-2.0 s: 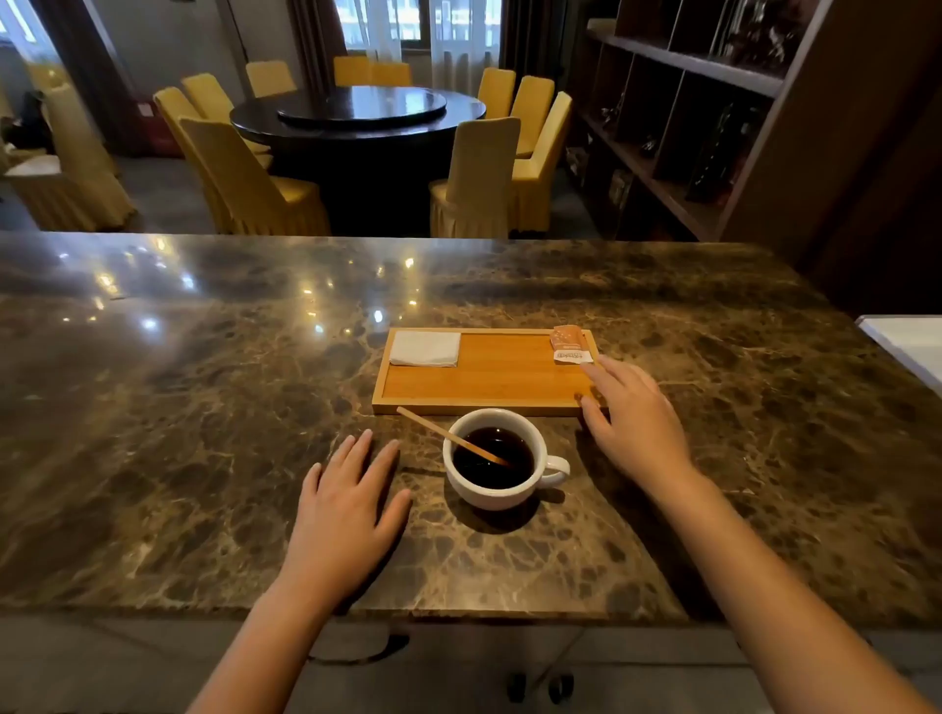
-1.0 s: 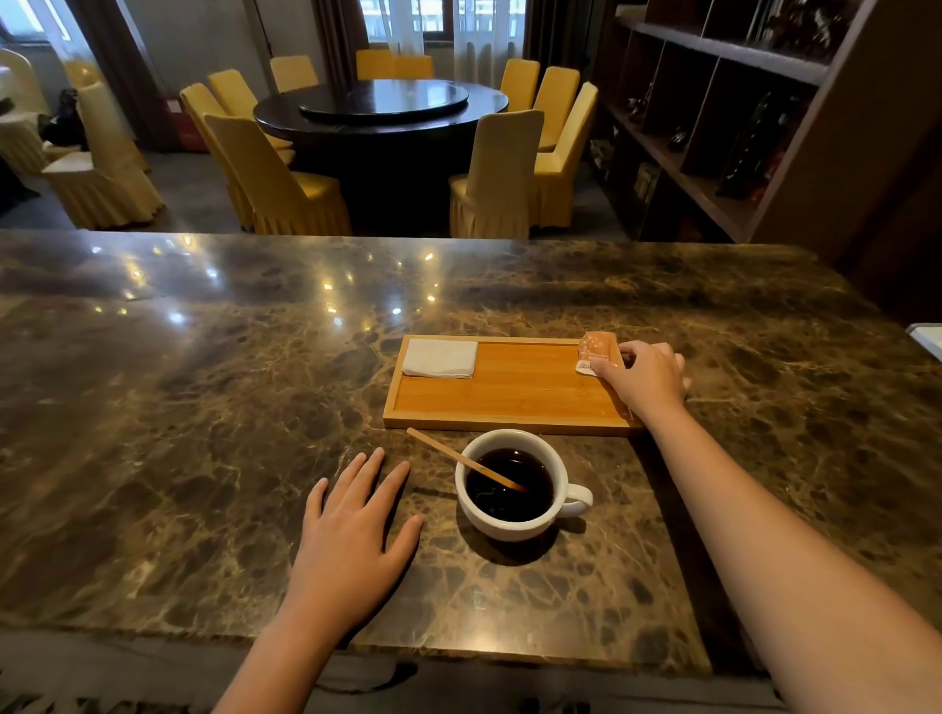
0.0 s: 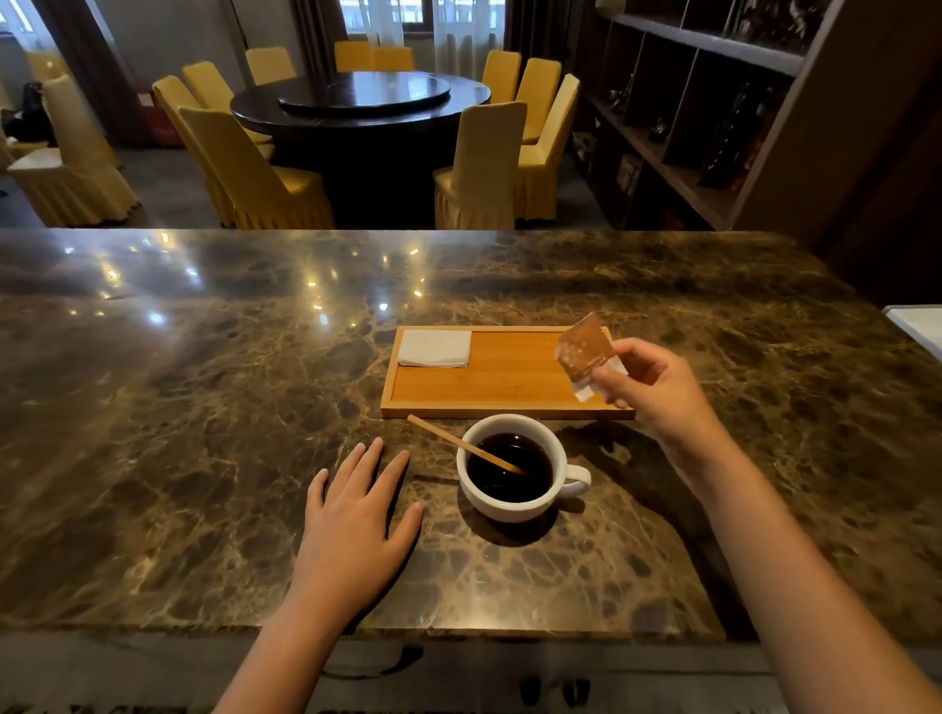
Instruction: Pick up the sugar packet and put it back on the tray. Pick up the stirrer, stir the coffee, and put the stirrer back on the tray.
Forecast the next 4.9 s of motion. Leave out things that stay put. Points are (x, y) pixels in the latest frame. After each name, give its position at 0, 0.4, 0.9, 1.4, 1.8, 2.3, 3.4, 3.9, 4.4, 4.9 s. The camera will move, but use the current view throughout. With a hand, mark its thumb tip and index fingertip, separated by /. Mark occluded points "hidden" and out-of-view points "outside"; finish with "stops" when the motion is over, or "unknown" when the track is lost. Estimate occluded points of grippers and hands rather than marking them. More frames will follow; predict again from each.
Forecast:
orange and white sugar packet: (589, 356) (565, 392) (551, 399) (607, 345) (597, 347) (580, 358) stops
wooden stirrer: (465, 445) (465, 445) (465, 445) (465, 445) (465, 445) (465, 445) (432, 436) (553, 415) (544, 455) (569, 451)
right hand: (589, 370)/(587, 361) (576, 392)/(565, 381) (566, 399)/(555, 391) (620, 361)/(618, 349) (610, 353)/(611, 350) (587, 366)/(583, 340) (422, 442)/(415, 425) (553, 377)/(555, 376) (561, 442)/(550, 440) (579, 441)/(571, 447)

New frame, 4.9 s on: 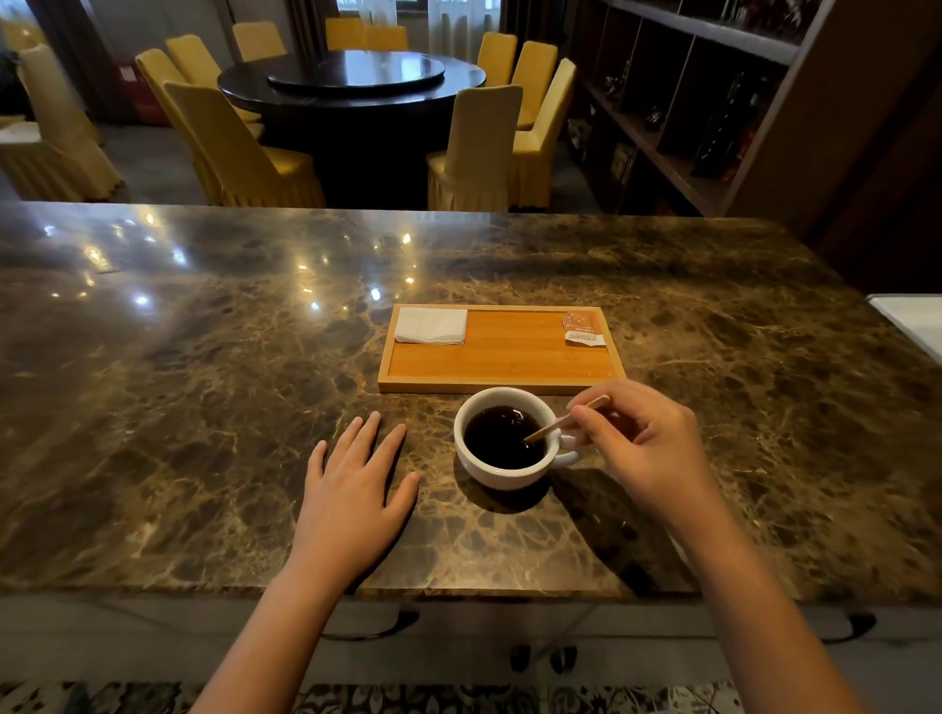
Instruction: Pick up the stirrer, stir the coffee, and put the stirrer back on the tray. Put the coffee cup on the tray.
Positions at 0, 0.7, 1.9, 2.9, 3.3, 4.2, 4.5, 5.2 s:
wooden stirrer: (564, 421) (557, 416) (527, 422) (618, 385) (558, 310) (425, 348) (425, 359) (425, 357)
right hand: (574, 411)/(566, 416) (567, 412)/(558, 412) (540, 410)/(530, 411) (662, 349)/(633, 352) (593, 282)/(569, 280) (433, 378)/(428, 369) (430, 387)/(431, 375) (568, 435)/(554, 439)

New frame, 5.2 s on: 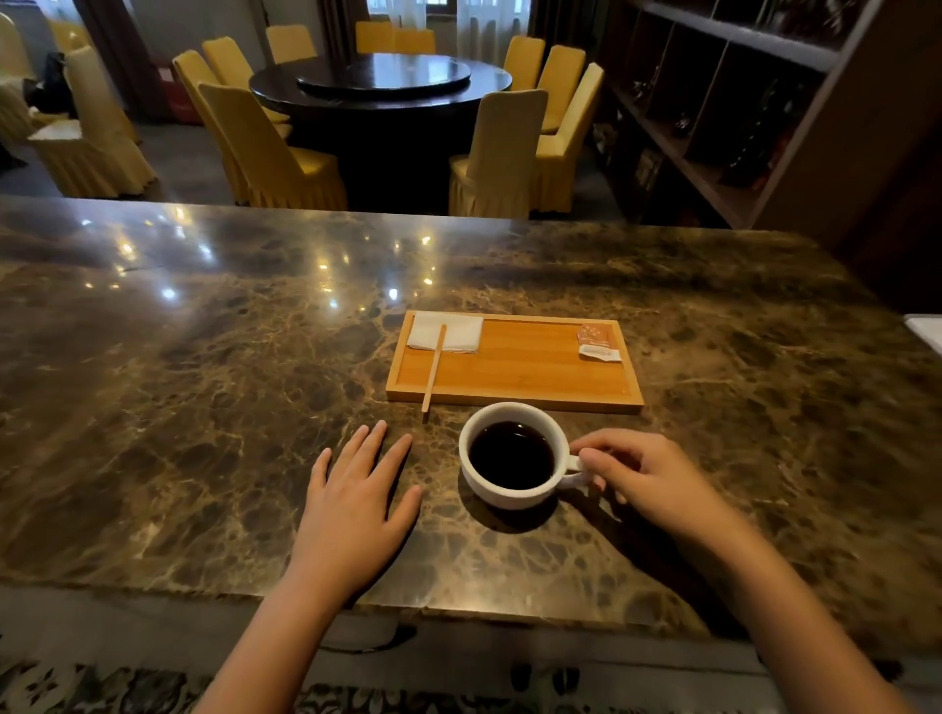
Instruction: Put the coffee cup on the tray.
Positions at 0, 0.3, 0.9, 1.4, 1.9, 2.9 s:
white coffee cup: (514, 456) (511, 456) (533, 449) (545, 340) (534, 337) (532, 329)
right hand: (575, 455)/(561, 458) (568, 467)/(558, 478) (593, 437)/(581, 460) (600, 334)/(587, 354) (583, 329)/(567, 347) (582, 312)/(575, 318)

